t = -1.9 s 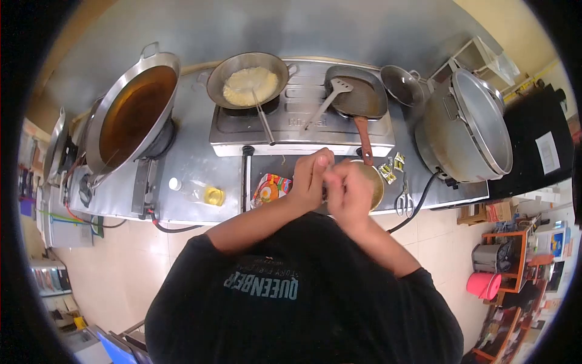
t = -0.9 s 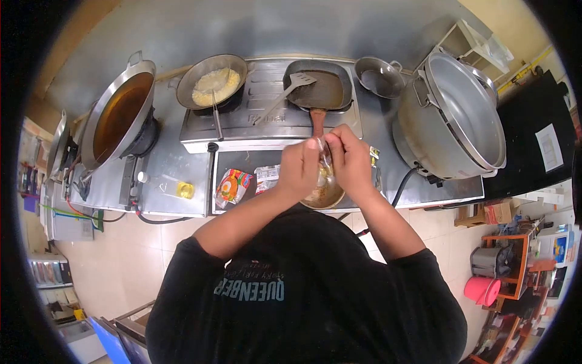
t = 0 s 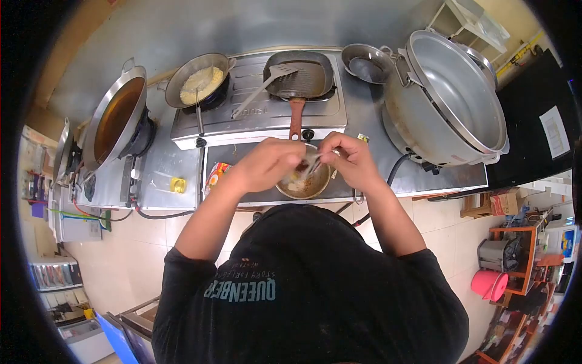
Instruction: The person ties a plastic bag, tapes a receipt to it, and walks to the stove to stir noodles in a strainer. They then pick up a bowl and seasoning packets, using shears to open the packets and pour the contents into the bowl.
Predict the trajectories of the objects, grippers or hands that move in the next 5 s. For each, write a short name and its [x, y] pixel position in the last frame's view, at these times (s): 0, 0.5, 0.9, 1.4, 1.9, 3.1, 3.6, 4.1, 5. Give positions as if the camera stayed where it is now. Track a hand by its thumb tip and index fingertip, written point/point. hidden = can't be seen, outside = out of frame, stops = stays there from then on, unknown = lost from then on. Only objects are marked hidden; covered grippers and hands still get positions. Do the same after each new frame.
clear three-compartment sauce sachet: [308, 162] [328, 137] [316, 137] [309, 138] [278, 123] [306, 127] [319, 126] [330, 126] [387, 136]
metal kitchen shears: [358, 195] [358, 195] [358, 195] [358, 195] [366, 180] [372, 143] [380, 140] [381, 136] [415, 139]
left hand: [301, 157]/[296, 161] [312, 135]/[320, 131] [308, 138]/[311, 134] [302, 142]/[305, 133] [269, 127]/[273, 117] [291, 126]/[298, 114] [303, 124]/[309, 114] [313, 125]/[316, 116] [377, 135]/[375, 125]
right hand: [320, 157]/[323, 158] [353, 119]/[340, 110] [337, 134]/[334, 129] [335, 126]/[331, 127] [364, 195]/[375, 183] [361, 188]/[358, 131] [373, 186]/[371, 130] [372, 178]/[381, 133] [401, 182]/[417, 138]

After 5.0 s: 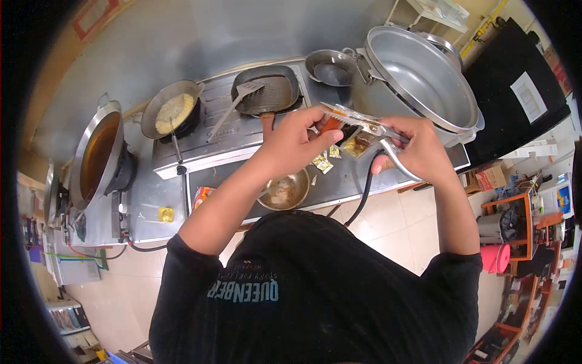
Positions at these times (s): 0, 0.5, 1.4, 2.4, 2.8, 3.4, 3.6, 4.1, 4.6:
clear three-compartment sauce sachet: [350, 135] [397, 145] [282, 177] [282, 189] [285, 190] [282, 191] [281, 191] [284, 193] [284, 188]
metal kitchen shears: [377, 132] [419, 152] [339, 184] stops
left hand: [340, 135]/[338, 126] [388, 148]/[385, 141] [276, 179]/[273, 177] [286, 193]/[289, 195] [288, 196]/[290, 197] [289, 198]/[293, 199] [289, 198]/[292, 198] [290, 201]/[295, 202] [287, 196]/[293, 197]
right hand: [371, 175]/[381, 131] [406, 183]/[419, 153] [338, 196]/[353, 179] [296, 200]/[293, 195] [295, 193]/[296, 192] [293, 201]/[291, 198] [293, 202]/[291, 198] [289, 195]/[290, 200] [290, 194]/[292, 196]

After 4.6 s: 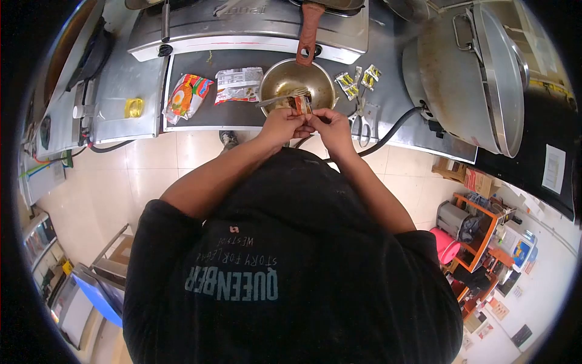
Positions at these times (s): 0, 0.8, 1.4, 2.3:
left hand: [304, 116]/[309, 118] [306, 115]/[308, 122] [301, 122]/[302, 128] [297, 119]/[302, 123]
right hand: [309, 115]/[309, 117] [311, 119]/[308, 119] [306, 115]/[304, 119] [299, 115]/[296, 118]

